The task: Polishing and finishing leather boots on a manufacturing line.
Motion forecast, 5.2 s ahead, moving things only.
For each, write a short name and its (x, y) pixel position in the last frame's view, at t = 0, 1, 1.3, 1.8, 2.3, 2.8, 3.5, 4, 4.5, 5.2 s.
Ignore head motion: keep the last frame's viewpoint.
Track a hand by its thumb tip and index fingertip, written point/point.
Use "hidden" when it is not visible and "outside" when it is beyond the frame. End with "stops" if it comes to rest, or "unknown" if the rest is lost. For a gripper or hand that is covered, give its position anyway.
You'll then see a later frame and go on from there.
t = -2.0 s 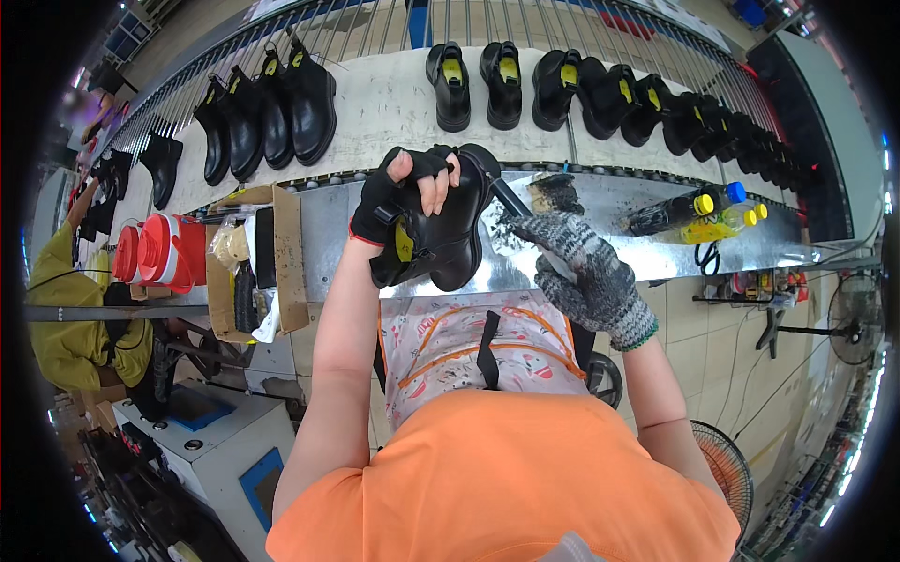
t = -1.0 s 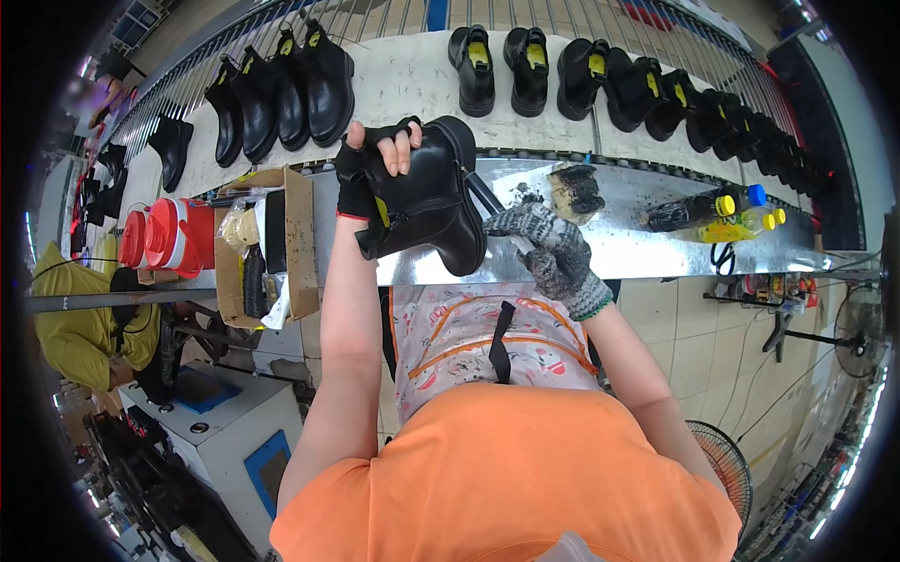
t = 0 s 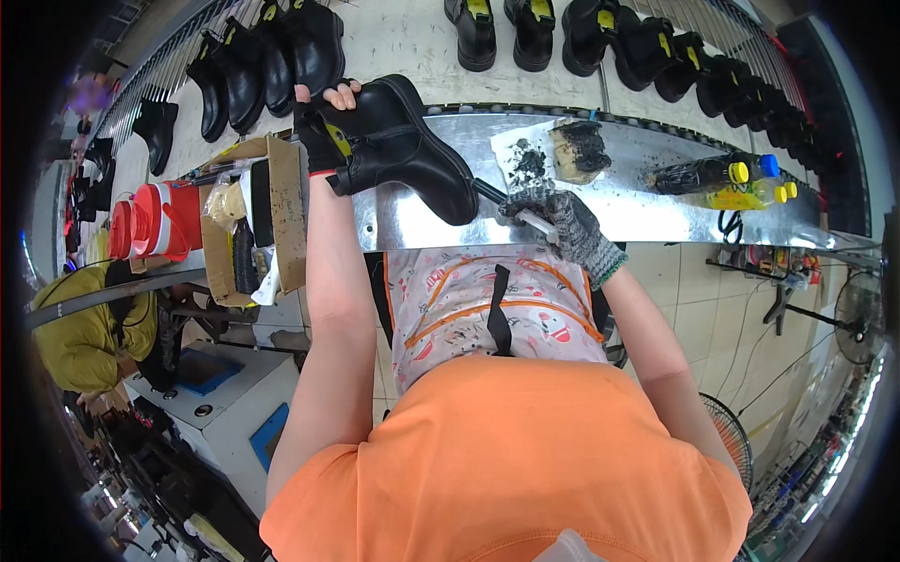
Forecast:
black leather ankle boot: (394, 148) (415, 150) (424, 171) (463, 195) (476, 193) (483, 185) (449, 118) (430, 33) (442, 31) (442, 31)
black-tipped edge finishing tool: (510, 205) (544, 193) (545, 188) (542, 203) (555, 244) (574, 270) (599, 212) (576, 203) (585, 204) (586, 200)
left hand: (292, 87)/(334, 112) (356, 95)/(323, 91) (382, 157)/(333, 152) (438, 240)/(417, 205) (467, 250)/(464, 229) (477, 225)/(481, 216) (430, 147)/(439, 139) (440, 18)/(404, 5) (463, 161)/(449, 130) (467, 160)/(450, 132)
right hand: (524, 212)/(507, 210) (605, 168)/(547, 179) (599, 164)/(546, 174) (554, 192)/(534, 195) (566, 255)/(551, 236) (586, 296)/(574, 275) (586, 232)/(601, 199) (561, 216)/(563, 204) (563, 220)/(571, 205) (566, 217)/(575, 206)

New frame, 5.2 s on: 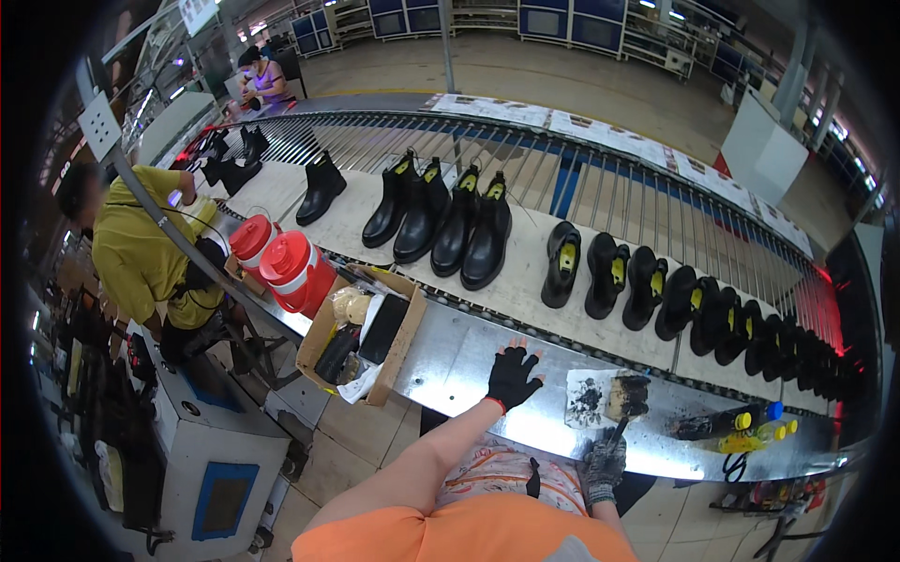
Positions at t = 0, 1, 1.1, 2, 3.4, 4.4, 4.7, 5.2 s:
black-tipped edge finishing tool: (617, 434) (612, 433) (612, 433) (599, 420) (592, 434) (581, 439) (577, 438) (575, 437)
right hand: (597, 445)/(607, 437) (591, 442)/(595, 439) (592, 437)/(596, 433) (584, 426)/(590, 426) (585, 443)/(597, 421) (582, 453)/(595, 431) (571, 450)/(585, 429) (574, 449)/(584, 425)

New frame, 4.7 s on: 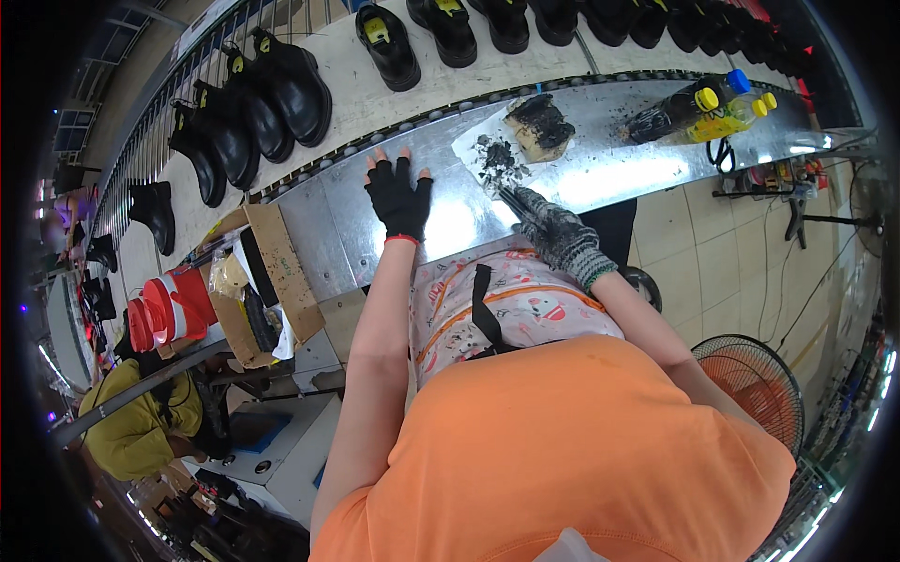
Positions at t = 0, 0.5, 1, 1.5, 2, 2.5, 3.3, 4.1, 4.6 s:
black-tipped edge finishing tool: (517, 207) (515, 206) (530, 206) (523, 204) (519, 206) (533, 207) (508, 210) (520, 196) (514, 177)
left hand: (426, 173)/(405, 149) (485, 200)/(484, 178) (503, 205)/(482, 194) (494, 176)/(489, 173) (501, 172)/(484, 168) (494, 172)/(477, 175) (469, 171)/(481, 178) (480, 150)/(487, 159) (470, 169)/(456, 161)
right hand: (520, 224)/(520, 192) (524, 220)/(516, 188) (535, 232)/(536, 189) (531, 223)/(530, 186) (531, 217)/(514, 213) (551, 232)/(546, 196) (526, 230)/(499, 209) (547, 206)/(503, 206) (505, 211)/(504, 201)

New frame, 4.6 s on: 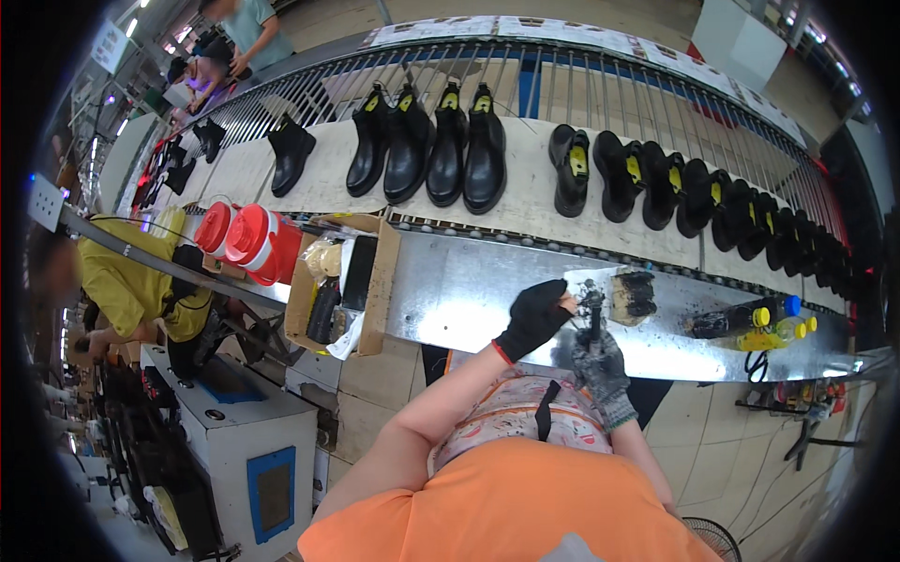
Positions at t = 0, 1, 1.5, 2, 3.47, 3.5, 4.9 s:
black-tipped edge finishing tool: (595, 323) (580, 305) stops
left hand: (574, 303)/(566, 291) (534, 275)/(517, 247) stops
right hand: (576, 346)/(577, 338) (567, 325)/(577, 290) stops

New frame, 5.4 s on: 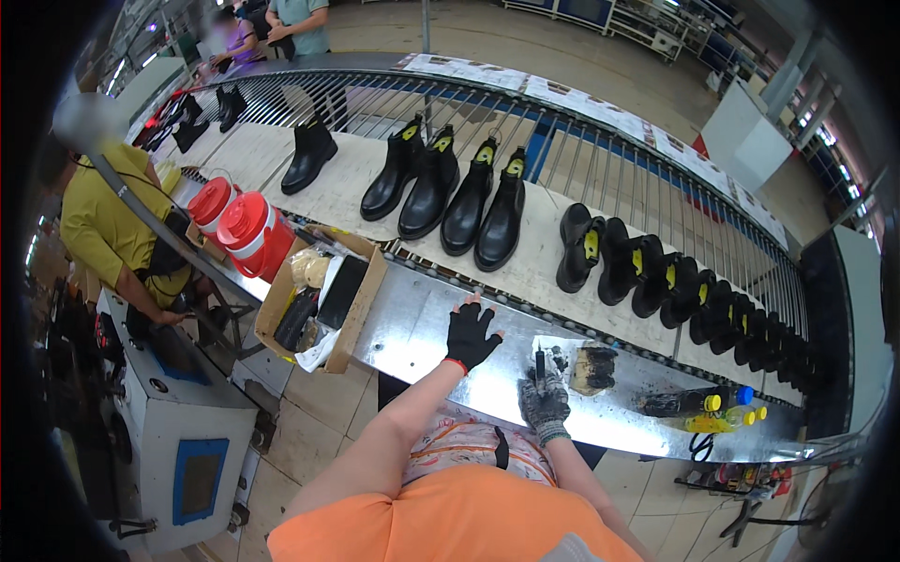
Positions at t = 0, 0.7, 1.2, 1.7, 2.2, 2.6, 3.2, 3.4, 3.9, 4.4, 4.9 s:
black leather ankle boot: (502, 216) (502, 216) (502, 216) (502, 216) (502, 216) (502, 216) (496, 221) (487, 227) (494, 229) (474, 253) (462, 350)
black-tipped edge finishing tool: (540, 370) (539, 368) (539, 368) (537, 368) (535, 371) (535, 369) (529, 376) (526, 372) (529, 371) (524, 369) (569, 404)
left hand: (501, 334)/(493, 306) (499, 333)/(492, 305) (500, 332)/(492, 304) (498, 334)/(490, 305) (497, 335)/(490, 307) (500, 317)/(490, 288) (517, 214)/(492, 190) (506, 220)/(485, 190) (529, 229)/(509, 194) (507, 244)/(489, 222) (491, 362)/(482, 333)
right hand: (527, 385)/(539, 357) (524, 385)/(537, 359) (524, 384)/(538, 354) (523, 383)/(532, 366) (521, 385)/(534, 362) (520, 382)/(528, 368) (516, 391)/(526, 368) (514, 388)/(526, 365) (519, 385)/(530, 363) (516, 381)/(527, 365) (556, 415)/(577, 397)

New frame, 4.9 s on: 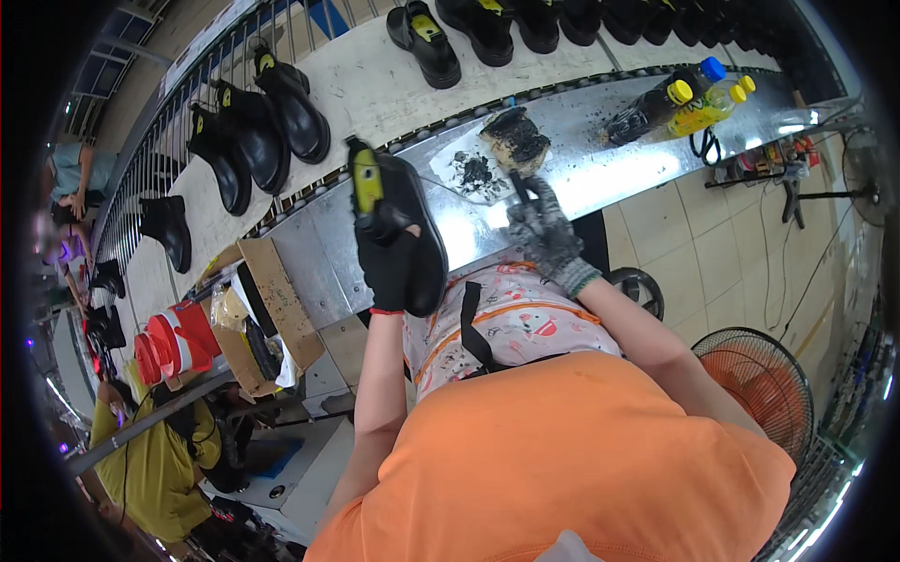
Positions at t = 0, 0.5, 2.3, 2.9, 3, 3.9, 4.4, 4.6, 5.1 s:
black leather ankle boot: (401, 228) (404, 227) (387, 237) (364, 229) (359, 228) (339, 219) (343, 215) (349, 211) (365, 205)
black-tipped edge finishing tool: (523, 195) (545, 196) (480, 203) (447, 200) (436, 206) (441, 229) (458, 226) (465, 225) (485, 213)
left hand: (411, 226)/(380, 209) (343, 129)/(396, 144) (288, 330)/(373, 263) (243, 292)/(334, 245) (235, 284)/(319, 238) (217, 238)/(265, 212) (218, 227)/(268, 199) (221, 212)/(267, 194) (268, 189)/(270, 183)
right hand: (519, 217)/(526, 183) (543, 221)/(550, 182) (531, 245)/(483, 219) (495, 233)/(462, 213) (476, 230)/(445, 217) (452, 225)/(440, 231) (477, 200)/(457, 225) (503, 179)/(463, 221) (532, 165)/(481, 204)

